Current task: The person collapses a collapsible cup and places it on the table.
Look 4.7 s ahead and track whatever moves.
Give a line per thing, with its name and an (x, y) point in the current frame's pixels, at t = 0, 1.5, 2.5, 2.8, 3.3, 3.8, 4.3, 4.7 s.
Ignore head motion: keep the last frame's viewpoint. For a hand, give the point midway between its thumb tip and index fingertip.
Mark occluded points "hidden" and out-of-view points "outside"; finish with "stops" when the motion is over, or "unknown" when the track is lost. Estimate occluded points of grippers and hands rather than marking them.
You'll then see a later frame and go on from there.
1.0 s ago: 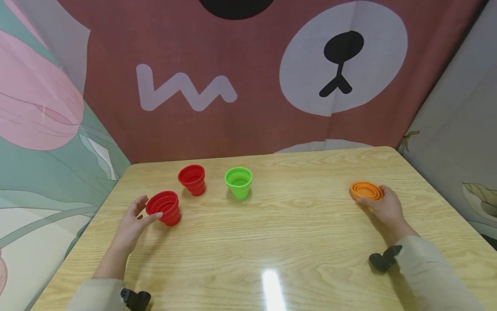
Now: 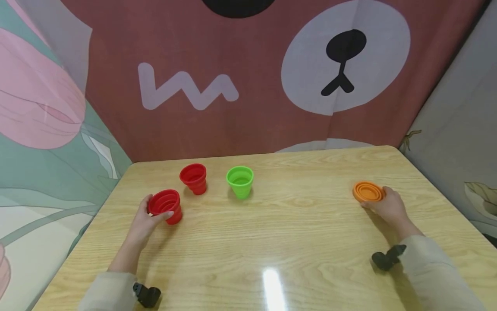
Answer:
red collapsible cup: (166, 206) (179, 205) (208, 204) (217, 203) (232, 201) (249, 209) (261, 217) (264, 223)
left hand: (162, 202) (176, 200) (206, 201) (216, 201) (231, 199) (248, 204) (259, 209) (261, 212)
right hand: (376, 195) (349, 189) (313, 193) (304, 196) (292, 201) (282, 204) (277, 210) (275, 218)

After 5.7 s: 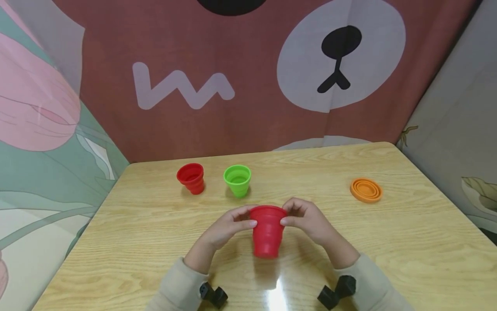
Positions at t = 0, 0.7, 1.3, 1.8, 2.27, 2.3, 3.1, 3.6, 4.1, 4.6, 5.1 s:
red collapsible cup: (267, 231) (269, 233) (269, 238) (269, 231) (264, 222) (264, 221) (264, 219) (266, 228) (262, 218) (263, 211) (263, 211)
left hand: (261, 216) (259, 221) (259, 226) (258, 225) (255, 220) (255, 219) (254, 216) (257, 217) (251, 208) (250, 202) (250, 201)

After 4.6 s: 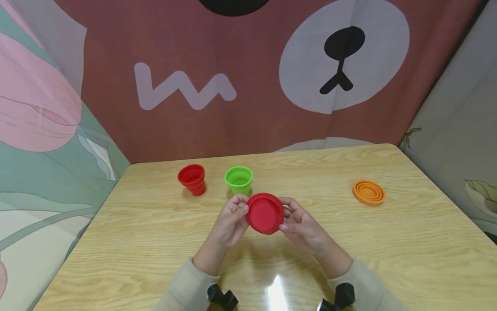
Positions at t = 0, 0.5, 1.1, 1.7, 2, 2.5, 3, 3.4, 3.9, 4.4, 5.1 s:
red collapsible cup: (265, 213) (265, 214) (270, 216) (270, 215) (268, 214) (270, 216) (275, 224) (279, 231) (278, 228) (272, 221) (268, 218)
left hand: (251, 205) (251, 203) (255, 208) (256, 209) (256, 206) (260, 203) (270, 212) (275, 223) (273, 222) (265, 213) (260, 210)
right hand: (279, 215) (278, 215) (281, 217) (286, 214) (284, 213) (283, 207) (285, 213) (288, 223) (286, 221) (280, 211) (280, 215)

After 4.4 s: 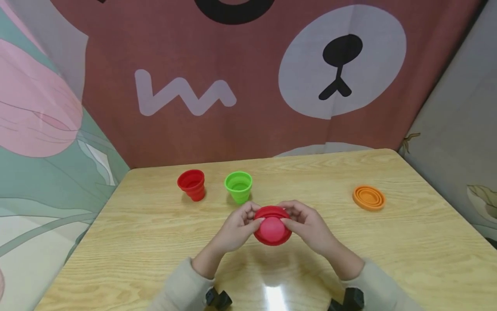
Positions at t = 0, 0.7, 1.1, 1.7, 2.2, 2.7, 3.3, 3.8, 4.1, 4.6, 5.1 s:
left hand: (265, 218) (260, 215) (261, 217) (262, 216) (261, 207) (259, 207) (260, 209) stops

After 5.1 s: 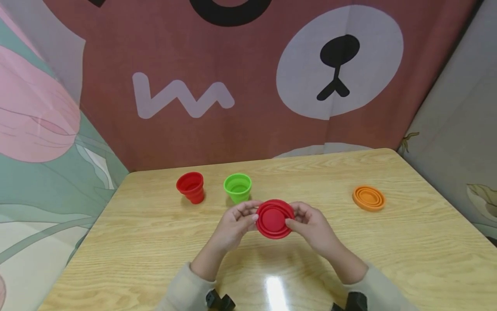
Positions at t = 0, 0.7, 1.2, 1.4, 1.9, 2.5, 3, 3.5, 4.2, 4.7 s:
red collapsible cup: (275, 219) (273, 226) (274, 219) (276, 219) (273, 218) (276, 226) (275, 227) (275, 224) (286, 217) (298, 211)
left hand: (262, 211) (262, 216) (262, 216) (263, 217) (263, 215) (266, 223) (267, 223) (266, 221) (257, 214) (244, 205)
right hand: (286, 217) (285, 222) (286, 221) (288, 220) (285, 219) (284, 226) (281, 227) (281, 224) (290, 217) (303, 211)

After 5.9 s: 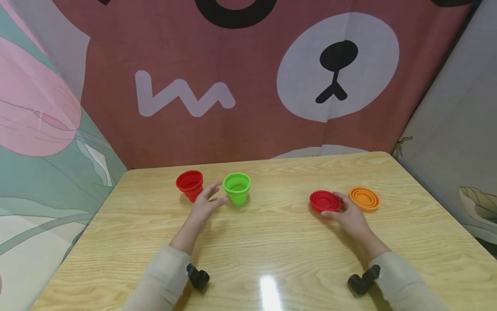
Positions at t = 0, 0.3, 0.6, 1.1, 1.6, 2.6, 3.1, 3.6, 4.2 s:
green collapsible cup: (238, 188) (238, 188) (238, 188) (237, 188) (237, 188) (241, 194) (251, 200) (261, 207) (271, 219)
left hand: (226, 190) (228, 189) (229, 189) (233, 190) (234, 189) (234, 196) (243, 200) (251, 205) (259, 211)
right hand: (331, 202) (333, 203) (333, 203) (335, 207) (335, 207) (330, 202) (314, 205) (299, 204) (286, 209)

